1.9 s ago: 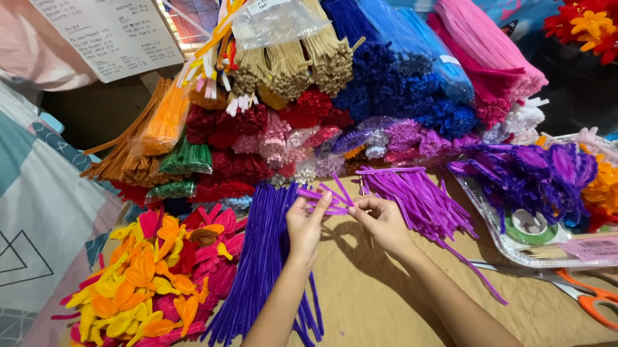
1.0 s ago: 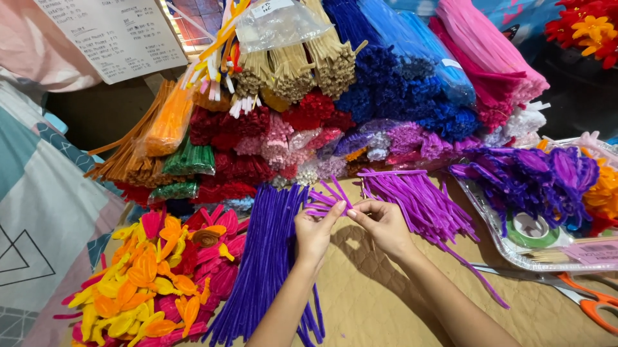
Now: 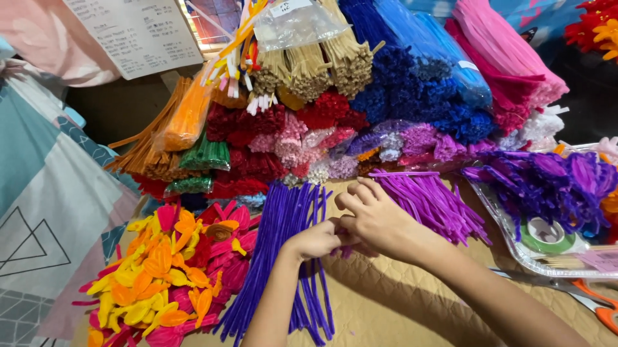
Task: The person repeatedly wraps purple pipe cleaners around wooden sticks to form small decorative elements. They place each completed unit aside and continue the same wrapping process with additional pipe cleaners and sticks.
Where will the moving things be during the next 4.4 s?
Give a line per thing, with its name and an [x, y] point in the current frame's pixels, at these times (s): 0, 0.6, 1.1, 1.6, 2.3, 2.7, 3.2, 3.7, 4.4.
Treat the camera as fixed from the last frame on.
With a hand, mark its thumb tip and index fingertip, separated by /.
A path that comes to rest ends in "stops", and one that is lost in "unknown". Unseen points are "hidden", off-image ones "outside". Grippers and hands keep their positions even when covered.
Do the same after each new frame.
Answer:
bunch of short magenta pipe cleaners: [343, 248] [255, 185] [229, 194] [292, 198] [277, 198] stops
long dark purple pipe cleaner: hidden hidden [306, 246] [323, 208] [348, 183] [350, 194] [351, 182] stops
left hand: [357, 240]/[359, 245] [274, 179]/[288, 171] [236, 180]/[230, 161] [300, 183]/[312, 168] [280, 183]/[287, 168] stops
right hand: [346, 230]/[349, 223] [333, 201]/[330, 193] [299, 228]/[303, 235] [346, 229]/[344, 230] [409, 179]/[408, 183] stops

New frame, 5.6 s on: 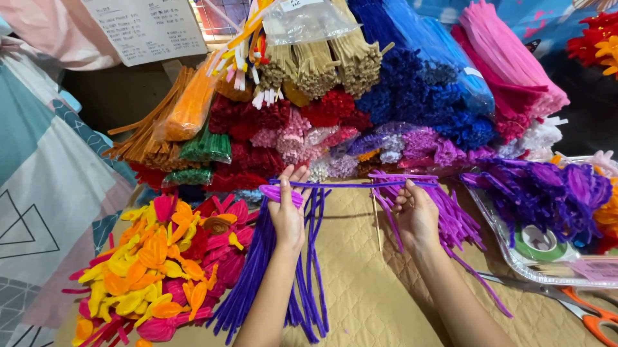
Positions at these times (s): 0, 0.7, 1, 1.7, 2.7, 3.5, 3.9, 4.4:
bunch of short magenta pipe cleaners: [281, 195] [280, 195] [280, 195] [281, 194] [280, 198] [293, 195] [317, 190] [341, 206]
long dark purple pipe cleaner: [351, 185] [349, 184] [350, 184] [352, 184] [350, 180] [351, 182] [358, 223] [367, 247]
left hand: [282, 180]/[290, 167] [282, 181]/[289, 167] [282, 181]/[290, 167] [282, 180]/[289, 167] [280, 186]/[283, 175] [295, 182]/[301, 170] [330, 187]/[333, 191] [363, 195]/[366, 199]
right hand: [407, 182]/[409, 189] [406, 183]/[407, 189] [406, 183]/[407, 189] [408, 182]/[408, 189] [405, 178]/[406, 183] [405, 181]/[406, 182] [389, 190]/[388, 186] [358, 204]/[370, 192]

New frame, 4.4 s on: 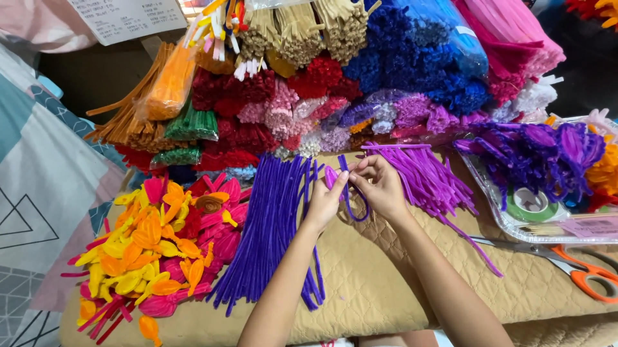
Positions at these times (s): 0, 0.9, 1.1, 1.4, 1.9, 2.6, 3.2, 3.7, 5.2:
bunch of short magenta pipe cleaners: [330, 178] [279, 174] [280, 173] [312, 171] [340, 183] [332, 198] [325, 192] [331, 195] hidden
long dark purple pipe cleaner: [357, 218] [319, 177] [319, 178] [335, 192] [354, 153] [347, 214] [381, 265] [373, 260] [342, 206]
left hand: [351, 166]/[355, 170] [283, 159]/[288, 150] [282, 158]/[289, 149] [348, 160]/[346, 163] [349, 181]/[354, 181] [354, 200]/[361, 199] [342, 194]/[353, 189] [342, 209]/[349, 214] [342, 214]/[345, 225]
right hand: [347, 175]/[358, 163] [332, 189]/[334, 182] [332, 189]/[333, 187] [334, 203]/[331, 199] [347, 174]/[349, 171] [358, 169]/[355, 173] [345, 220]/[353, 230] [341, 214]/[349, 225] [385, 157]/[386, 161]

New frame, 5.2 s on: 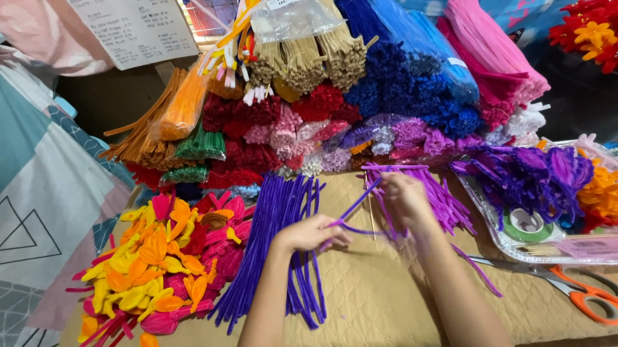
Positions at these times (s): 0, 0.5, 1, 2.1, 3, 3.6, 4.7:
bunch of short magenta pipe cleaners: hidden [329, 226] [329, 229] [323, 228] [317, 226] [325, 229] [341, 223]
long dark purple pipe cleaner: [344, 222] [342, 225] [340, 226] [339, 218] [350, 211] [350, 205] [352, 202]
left hand: [343, 230]/[347, 240] [335, 233]/[330, 242] [337, 235]/[342, 248] [337, 223]/[337, 220] [335, 207]/[336, 210] [341, 220]/[343, 218] [353, 218]/[352, 220]
right hand: [385, 176]/[385, 179] [339, 234]/[334, 219] [340, 229]/[339, 225] [345, 220]/[350, 219] [349, 213]/[340, 204] [350, 215]/[352, 215] [355, 213]/[358, 219]

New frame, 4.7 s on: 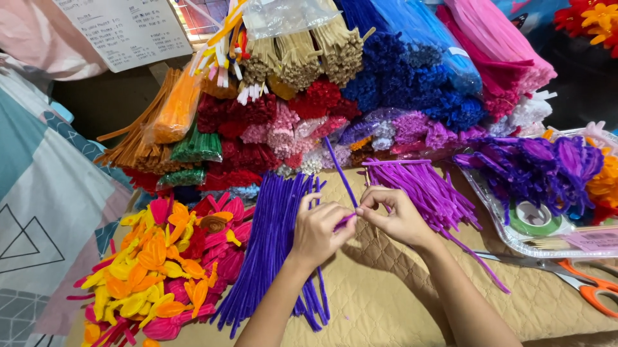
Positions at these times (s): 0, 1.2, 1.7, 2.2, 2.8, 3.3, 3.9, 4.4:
bunch of short magenta pipe cleaners: [343, 223] [348, 228] [339, 247] [326, 225] [333, 222] [327, 218] [331, 232] [322, 223]
long dark purple pipe cleaner: [353, 200] [348, 201] [351, 217] [337, 200] [339, 200] [334, 196] [339, 208] [330, 198]
thin wooden stick: [368, 179] [347, 201] [358, 219] [333, 201] [332, 201] [328, 198] [335, 209] [325, 200]
left hand: [355, 217]/[353, 219] [353, 206]/[350, 204] [349, 216]/[345, 222] [332, 205]/[327, 208] [338, 200]/[334, 202] [331, 196]/[327, 201] [336, 212]/[332, 212] [329, 201]/[325, 204]
right hand: [356, 211]/[360, 218] [382, 202]/[377, 198] [399, 193]/[400, 184] [373, 197]/[369, 194] [363, 186]/[363, 181] [366, 191]/[365, 187] [365, 186]/[365, 181] [362, 196]/[358, 194]

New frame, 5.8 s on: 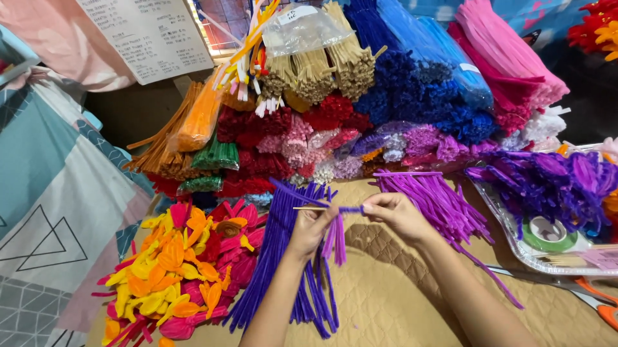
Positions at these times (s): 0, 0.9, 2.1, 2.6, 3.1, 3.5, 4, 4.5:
bunch of short magenta pipe cleaners: [335, 238] [340, 252] [373, 235] [364, 245] [360, 245] [370, 238] [366, 241] [365, 241]
long dark purple pipe cleaner: [344, 209] [355, 231] [373, 211] [363, 223] [355, 228] [359, 225] stops
thin wooden stick: [344, 209] [353, 230] [373, 209] [360, 224] [357, 228] stops
left hand: [338, 208]/[335, 213] [353, 233]/[352, 229] [345, 227]/[341, 230] [345, 249]/[340, 248] [342, 236]/[337, 237] [345, 240]/[340, 240] [339, 237]/[344, 231] [345, 237]/[339, 234]
right hand: [363, 211]/[360, 211] [367, 244]/[361, 252] [379, 217]/[380, 215] [365, 227]/[366, 225] [360, 234]/[361, 232] [369, 228]/[368, 227] stops

